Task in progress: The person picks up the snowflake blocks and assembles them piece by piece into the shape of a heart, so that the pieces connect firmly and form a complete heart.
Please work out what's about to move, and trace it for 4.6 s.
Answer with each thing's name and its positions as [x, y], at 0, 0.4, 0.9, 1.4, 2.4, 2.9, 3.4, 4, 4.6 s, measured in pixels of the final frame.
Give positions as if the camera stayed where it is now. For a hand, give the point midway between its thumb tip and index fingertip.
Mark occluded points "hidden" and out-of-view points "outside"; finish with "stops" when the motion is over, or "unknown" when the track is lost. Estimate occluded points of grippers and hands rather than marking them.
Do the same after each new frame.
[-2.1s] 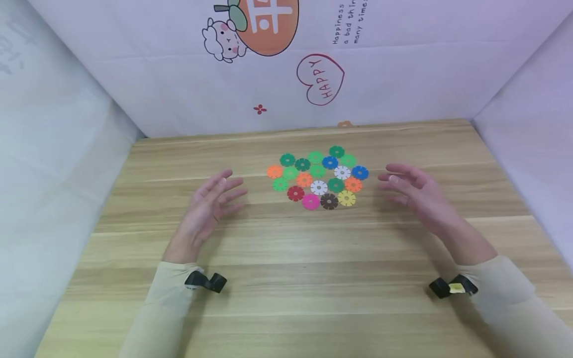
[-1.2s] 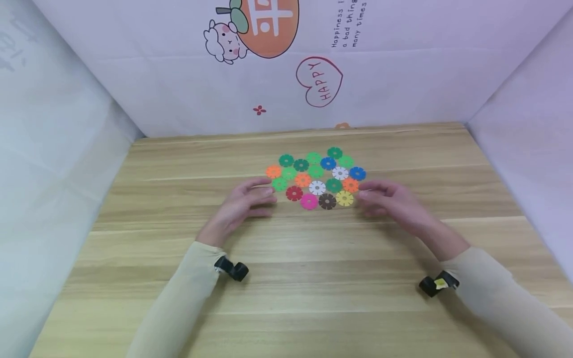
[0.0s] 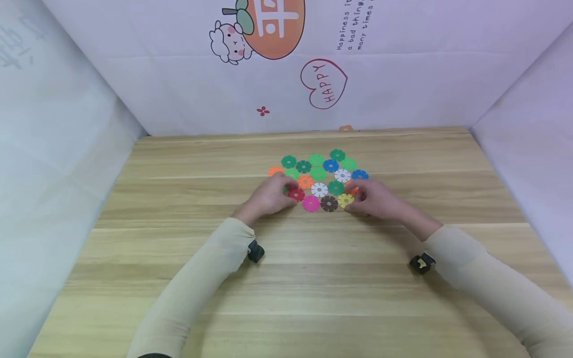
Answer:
red snowflake block: [296, 195] [297, 194] [296, 193] [293, 194] [302, 192] [310, 192] stops
yellow snowflake block: [346, 201] [345, 201] [346, 201] [348, 203] [337, 202] [328, 198] [324, 198] stops
left hand: [303, 195] [303, 195] [302, 194] [298, 194] [305, 191] [312, 190] stops
right hand: [350, 201] [350, 201] [350, 202] [351, 205] [348, 209] [336, 205] [331, 204] stops

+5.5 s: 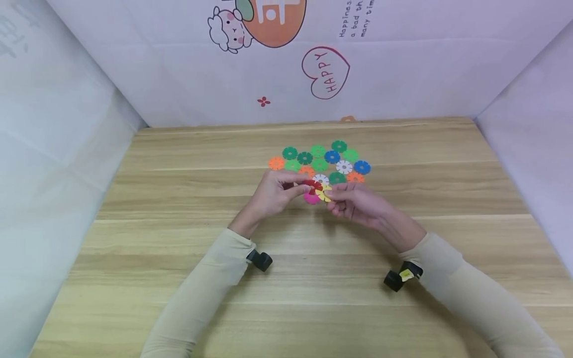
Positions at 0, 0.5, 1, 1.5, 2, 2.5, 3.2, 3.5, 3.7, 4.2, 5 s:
red snowflake block: [314, 186] [313, 187] [306, 187] [306, 185] [311, 173] [311, 176] [300, 169] [297, 168] [295, 167] [296, 169] [301, 171]
yellow snowflake block: [324, 193] [323, 195] [316, 196] [312, 198] [311, 186] [309, 189] [301, 182] [298, 181] [294, 180] [296, 182] [301, 183]
left hand: [319, 187] [318, 187] [311, 187] [311, 180] [313, 189] [312, 189] [303, 185] [300, 184] [297, 183] [298, 184] [303, 187]
right hand: [331, 195] [328, 197] [325, 199] [326, 200] [324, 193] [320, 198] [337, 199] [358, 192] [365, 187] [365, 182] [361, 185]

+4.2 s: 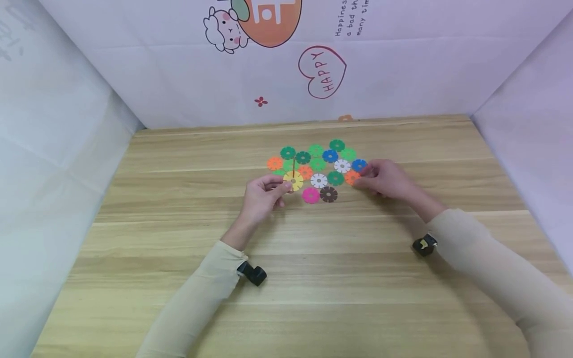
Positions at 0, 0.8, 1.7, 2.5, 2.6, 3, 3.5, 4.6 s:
orange snowflake block: [352, 178] [351, 181] [331, 183] [321, 183] [320, 183] [318, 185] [315, 185] [313, 190]
right hand: [363, 181] [359, 183] [339, 190] [328, 188] [327, 188] [326, 188] [325, 189] [323, 193]

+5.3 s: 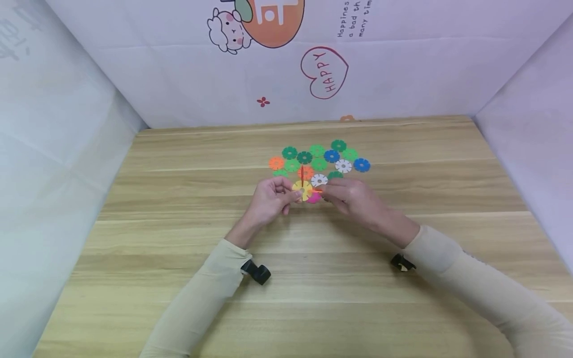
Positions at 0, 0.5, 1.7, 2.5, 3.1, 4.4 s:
red snowflake block: [303, 177] [303, 177] [303, 172] [305, 175] [302, 171] [292, 169]
orange snowflake block: [316, 191] [316, 192] [320, 183] [321, 186] [316, 184] [306, 179]
right hand: [325, 196] [325, 196] [327, 186] [324, 185] [321, 183] [363, 175]

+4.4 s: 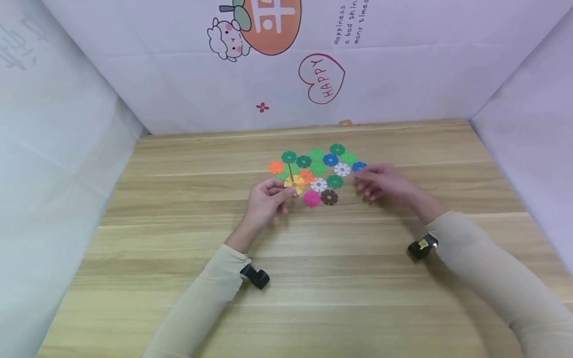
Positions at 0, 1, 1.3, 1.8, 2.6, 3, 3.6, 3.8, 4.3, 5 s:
blue snowflake block: [359, 166] [360, 170] [362, 176] [344, 183] [326, 181] [326, 180] [321, 183] stops
right hand: [361, 178] [367, 171] [369, 176] [353, 188] [337, 188] [334, 188] [329, 189] stops

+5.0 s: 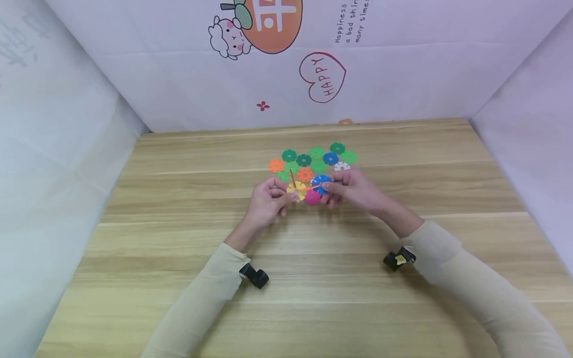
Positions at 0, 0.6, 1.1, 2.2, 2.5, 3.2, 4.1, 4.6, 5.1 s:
red snowflake block: [293, 179] [293, 190] [307, 218] [288, 216] [287, 216] [287, 216] [291, 215] [293, 211] [290, 209]
yellow snowflake block: [296, 191] [304, 198] [322, 214] [302, 213] [301, 212] [301, 213] [305, 211] [306, 208] [303, 207]
orange snowflake block: [311, 188] [312, 189] [319, 201] [300, 200] [299, 199] [299, 200] [302, 199] [303, 194] [301, 193]
blue snowflake block: [321, 185] [320, 180] [316, 188] [298, 187] [297, 187] [297, 187] [300, 186] [301, 182] [299, 181]
dark green snowflake block: [333, 181] [333, 181] [333, 181] [333, 181] [333, 181] [335, 182] [334, 185] [324, 184] [321, 183]
right hand: [328, 190] [329, 183] [324, 184] [335, 182] [341, 181] [340, 182] [344, 193] [333, 191] [330, 190]

